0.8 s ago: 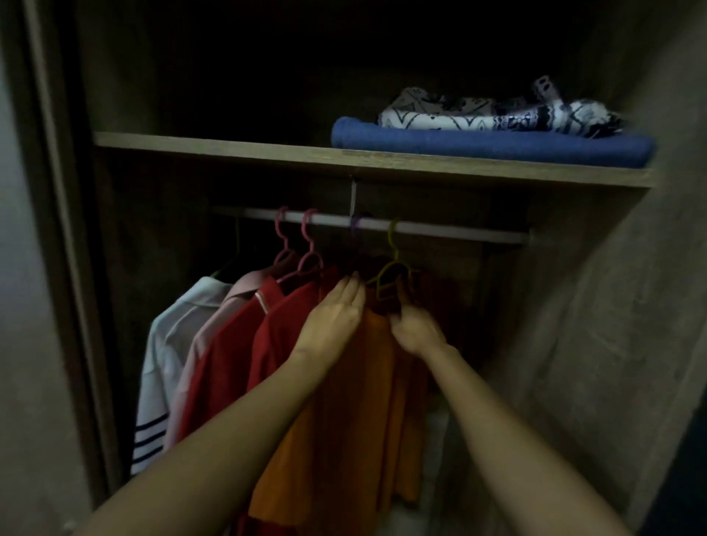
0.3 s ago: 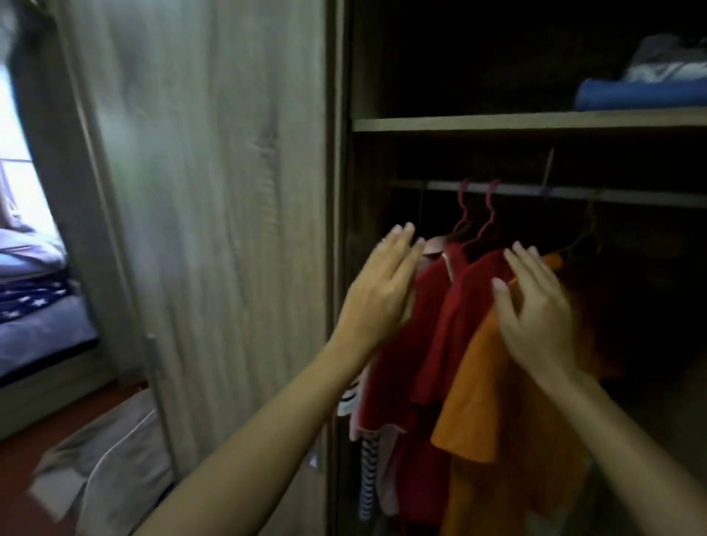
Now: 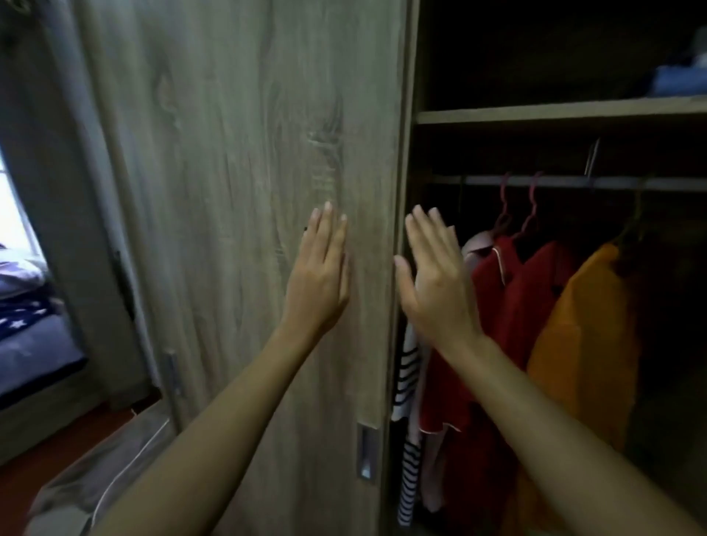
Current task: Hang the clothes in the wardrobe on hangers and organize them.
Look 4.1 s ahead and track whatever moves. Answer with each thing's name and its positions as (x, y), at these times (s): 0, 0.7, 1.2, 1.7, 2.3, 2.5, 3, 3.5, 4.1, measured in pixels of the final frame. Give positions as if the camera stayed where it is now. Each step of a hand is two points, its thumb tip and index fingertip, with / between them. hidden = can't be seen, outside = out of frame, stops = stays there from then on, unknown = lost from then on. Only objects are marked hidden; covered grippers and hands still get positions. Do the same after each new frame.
wooden sliding wardrobe door: (260, 271) (277, 271) (290, 273) (342, 278) (423, 296) (454, 302) (516, 317) (539, 318) (530, 320)
left hand: (344, 254)/(339, 216) (295, 242)/(280, 207) (318, 248)/(301, 212) (362, 268)/(348, 227) (509, 291)/(496, 240) (570, 300)/(558, 247) (700, 321)/(687, 261) outside outside
right hand: (402, 254)/(414, 215) (315, 250)/(338, 210) (335, 254)/(363, 215) (414, 266)/(451, 221) (599, 289)/(654, 237) (675, 295)/outside outside outside outside

